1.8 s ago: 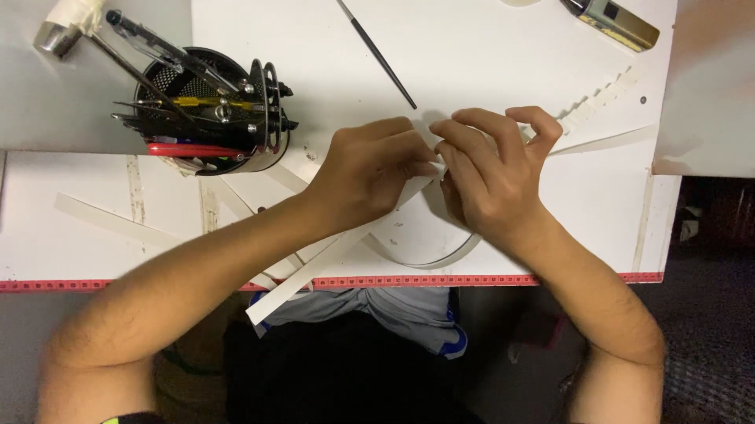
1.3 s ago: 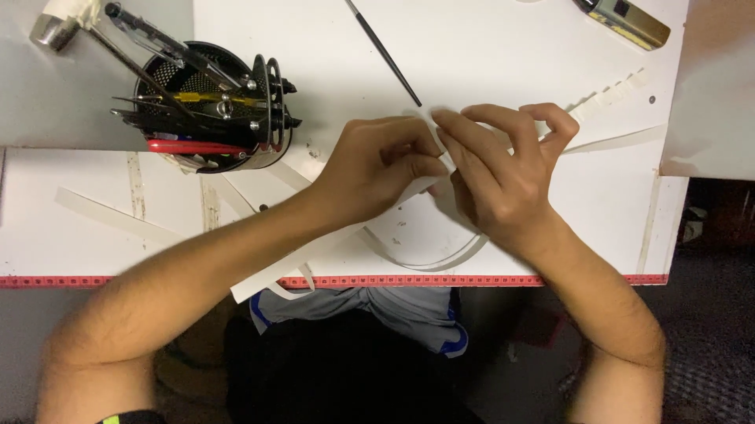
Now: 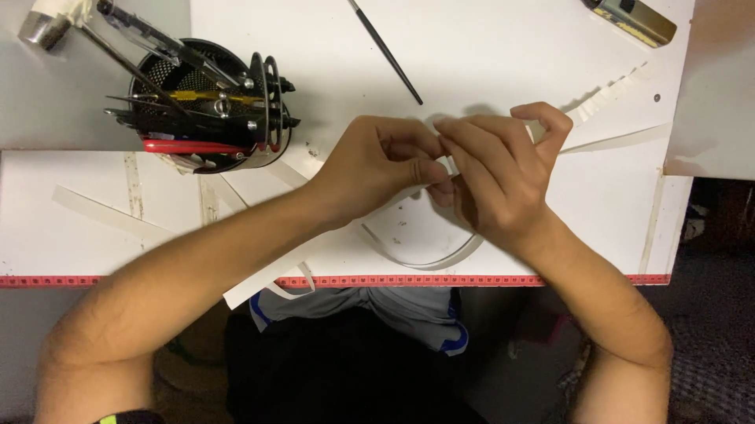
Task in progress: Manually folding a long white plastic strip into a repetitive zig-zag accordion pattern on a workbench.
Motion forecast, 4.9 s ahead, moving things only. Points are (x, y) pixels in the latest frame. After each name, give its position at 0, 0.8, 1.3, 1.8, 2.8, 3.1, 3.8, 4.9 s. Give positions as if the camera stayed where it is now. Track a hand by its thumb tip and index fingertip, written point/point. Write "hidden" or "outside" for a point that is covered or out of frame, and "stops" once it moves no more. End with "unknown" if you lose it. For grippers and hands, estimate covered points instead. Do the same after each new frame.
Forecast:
white plastic strip with zig-zag folds: (448, 165) (444, 172) (433, 126) (453, 133) (462, 150) (461, 153) (482, 160) (451, 101)
left hand: (450, 172)/(445, 171) (443, 185)/(423, 189) (442, 148)/(428, 167) (438, 149)/(436, 158) (445, 170)/(457, 160) (452, 177)/(459, 162) (461, 178)/(468, 154) (440, 124)/(448, 82)
right hand: (433, 166)/(442, 144) (449, 174)/(445, 157) (484, 151)/(496, 152) (455, 147)/(452, 158) (466, 159)/(457, 161) (459, 163)/(456, 163) (512, 172)/(486, 175) (529, 96)/(479, 59)

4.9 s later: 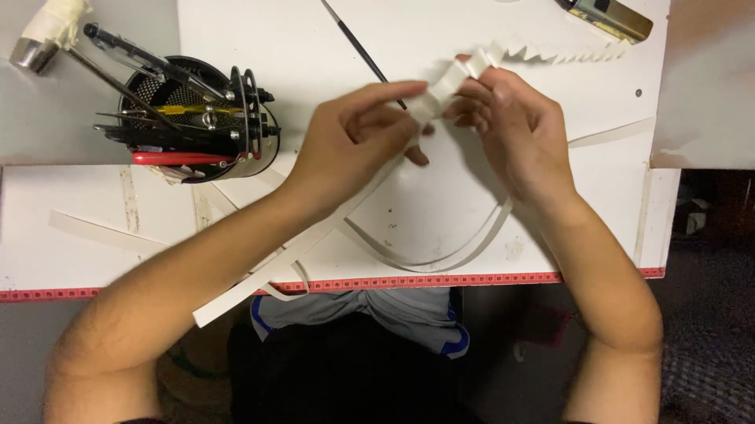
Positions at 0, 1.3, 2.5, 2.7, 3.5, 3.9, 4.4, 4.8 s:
white plastic strip with zig-zag folds: (429, 104) (440, 126) (438, 79) (419, 92) (423, 139) (374, 156) (406, 102) (424, 79)
left hand: (419, 126)/(427, 85) (420, 157)/(422, 182) (384, 86)/(393, 30) (394, 90)/(400, 29) (396, 114)/(360, 21) (416, 106)/(420, 82) (412, 107)/(453, 89) (424, 105)/(444, 53)
right hand: (500, 96)/(456, 63) outside (609, 28)/outside (575, 27)/outside (555, 35)/outside (560, 57)/(580, 10) (448, 127)/(451, 53) (467, 55)/(465, 70)

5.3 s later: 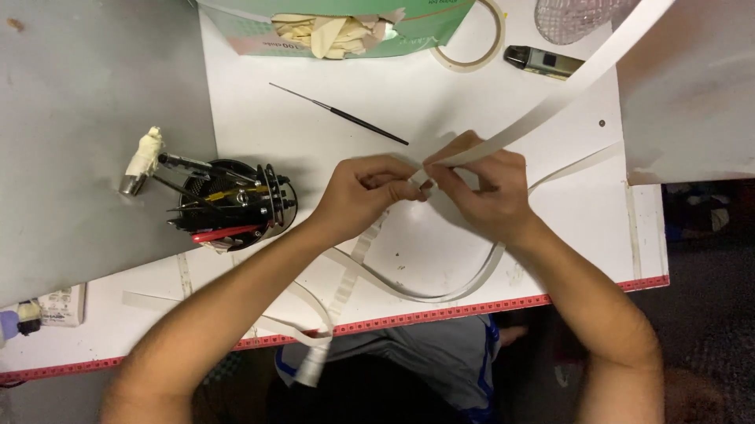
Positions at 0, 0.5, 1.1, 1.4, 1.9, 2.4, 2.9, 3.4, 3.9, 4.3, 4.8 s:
white plastic strip with zig-zag folds: (416, 180) (411, 177) (408, 186) (410, 198) (411, 185) (410, 184) (415, 180) (412, 185) (412, 187) (416, 196) (415, 206)
left hand: (427, 184)/(429, 172) (414, 175)/(412, 169) (418, 179)/(421, 178) (415, 179)/(415, 186) (416, 179)/(416, 172) (401, 178)/(412, 176) (401, 176)/(414, 184) (410, 188)/(410, 200) (416, 195)/(419, 198) (428, 217)/(417, 227) (426, 220)/(420, 235)
right hand: (428, 161)/(424, 166) (416, 179)/(412, 167) (412, 182)/(414, 177) (412, 180)/(413, 177) (415, 169)/(413, 171) (415, 177)/(415, 176) (421, 183)/(428, 186) (411, 194)/(417, 193) (409, 198)/(406, 196) (410, 209)/(409, 213) (409, 212)/(402, 218)

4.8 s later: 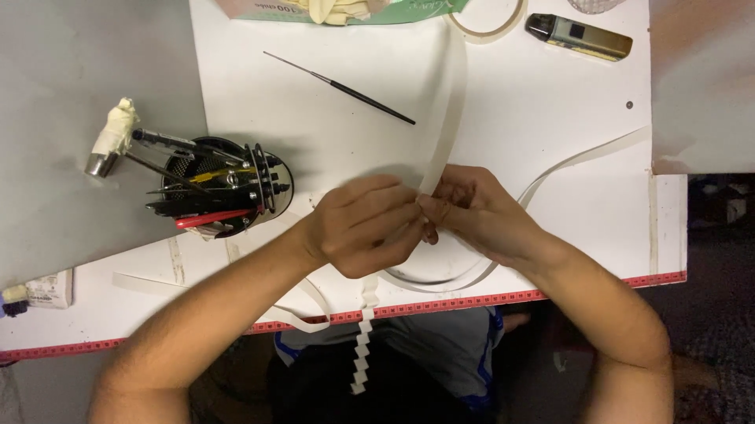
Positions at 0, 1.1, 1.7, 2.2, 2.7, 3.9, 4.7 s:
white plastic strip with zig-zag folds: (423, 192) (421, 185) (413, 182) (413, 175) (411, 175) stops
left hand: (435, 209)/(428, 225) (419, 190)/(425, 191) (405, 157)/(412, 177) (407, 162)/(406, 158) (405, 164)/(409, 172) (405, 161)/(404, 171) (407, 171)/(402, 177)
right hand: (416, 198)/(408, 205) (425, 176)/(432, 182) (418, 185)/(418, 168) (422, 179)/(420, 183) (423, 178)/(419, 184) (419, 176)/(416, 175) (421, 177)/(425, 189)

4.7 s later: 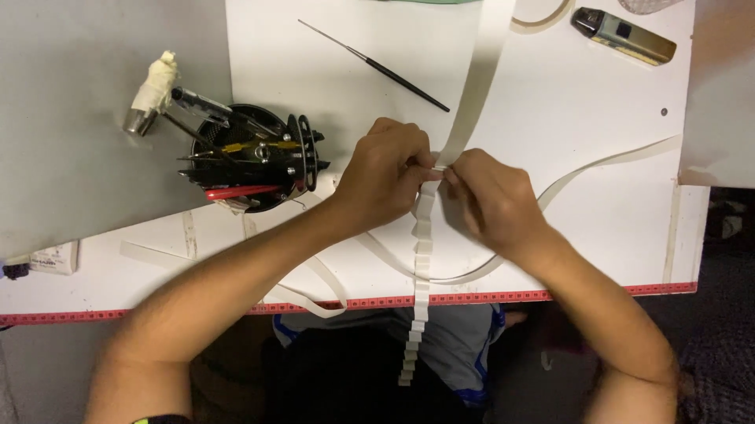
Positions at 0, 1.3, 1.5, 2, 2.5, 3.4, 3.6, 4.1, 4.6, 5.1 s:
white plastic strip with zig-zag folds: (435, 172) (432, 162) (435, 169) (436, 179) (433, 187) (448, 152) (448, 150) (442, 163) (442, 163) (458, 141)
left hand: (432, 162)/(428, 168) (425, 153)/(414, 170) (431, 157)/(420, 175) (423, 157)/(427, 180) (417, 167)/(428, 185) (439, 149)/(443, 143) (435, 143)/(440, 142) (442, 147)/(447, 150) (438, 147)/(415, 113) (452, 165)/(453, 129)
right hand: (448, 170)/(450, 182) (442, 168)/(436, 154) (452, 171)/(440, 169) (449, 166)/(442, 170) (452, 172)/(448, 184) (457, 157)/(450, 137) (456, 151)/(450, 133) (450, 153)/(443, 152) (444, 157)/(444, 164) (462, 144)/(461, 142)

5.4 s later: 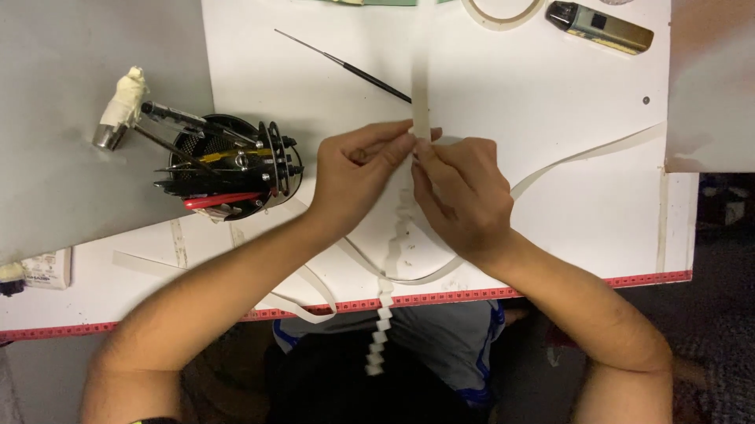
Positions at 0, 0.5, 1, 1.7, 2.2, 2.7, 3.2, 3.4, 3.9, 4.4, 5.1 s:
white plastic strip with zig-zag folds: (418, 148) (422, 159) (425, 159) (427, 160) (422, 155) (421, 153) (415, 151) (412, 148) (407, 139) (410, 134) (407, 157)
left hand: (412, 137)/(414, 120) (423, 148)/(430, 133) (416, 159)/(432, 142) (421, 165)/(431, 154) (419, 162)/(420, 156) (416, 159)/(416, 156) (412, 156)/(412, 158) (408, 153)/(408, 152) (401, 139)/(410, 139) (417, 138)/(410, 121) (413, 138)/(421, 123)
right hand: (419, 159)/(412, 150) (430, 158)/(433, 161) (434, 152)/(436, 147) (438, 155)/(439, 161) (419, 146)/(423, 158) (422, 149)/(424, 153) (417, 147)/(415, 148) (417, 146)/(417, 144) (412, 144)/(409, 126) (413, 141)/(415, 107) (409, 149)/(403, 129)

